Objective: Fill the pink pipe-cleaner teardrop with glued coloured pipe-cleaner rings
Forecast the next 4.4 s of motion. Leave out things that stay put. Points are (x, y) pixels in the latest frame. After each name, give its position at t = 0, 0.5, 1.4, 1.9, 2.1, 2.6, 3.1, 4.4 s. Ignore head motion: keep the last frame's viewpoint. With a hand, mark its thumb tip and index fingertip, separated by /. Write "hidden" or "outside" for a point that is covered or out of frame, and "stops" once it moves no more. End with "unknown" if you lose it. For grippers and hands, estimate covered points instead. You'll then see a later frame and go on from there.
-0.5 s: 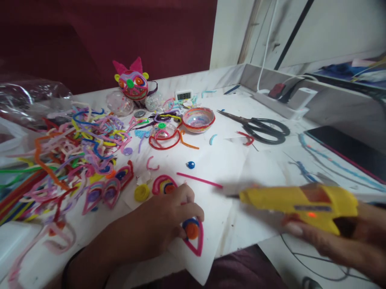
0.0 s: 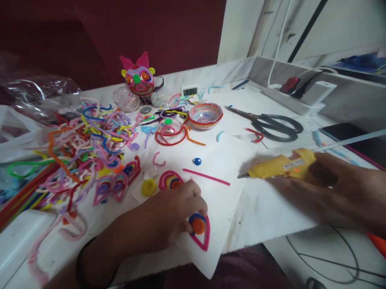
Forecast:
right hand: (286, 181)/(308, 177) (265, 232)/(246, 225) (217, 232)/(206, 221) (225, 234)/(211, 231) (217, 239)/(204, 229) (212, 244)/(207, 233) (217, 243)/(207, 234) (223, 239)/(208, 232)

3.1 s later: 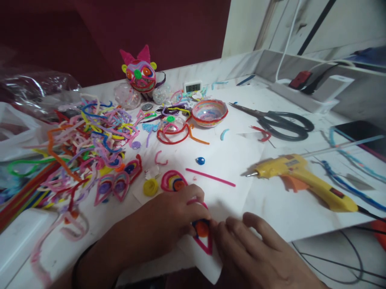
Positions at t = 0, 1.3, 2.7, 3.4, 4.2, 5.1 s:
left hand: (193, 222)/(207, 228) (193, 224)/(209, 226) (186, 222)/(197, 217) (195, 228)/(194, 239) (194, 255)/(197, 249) (193, 257)/(199, 246)
right hand: (222, 247)/(211, 237) (230, 244)/(212, 235) (228, 243)/(214, 239) (231, 249)/(213, 241) (232, 251)/(218, 248) (231, 249)/(213, 238)

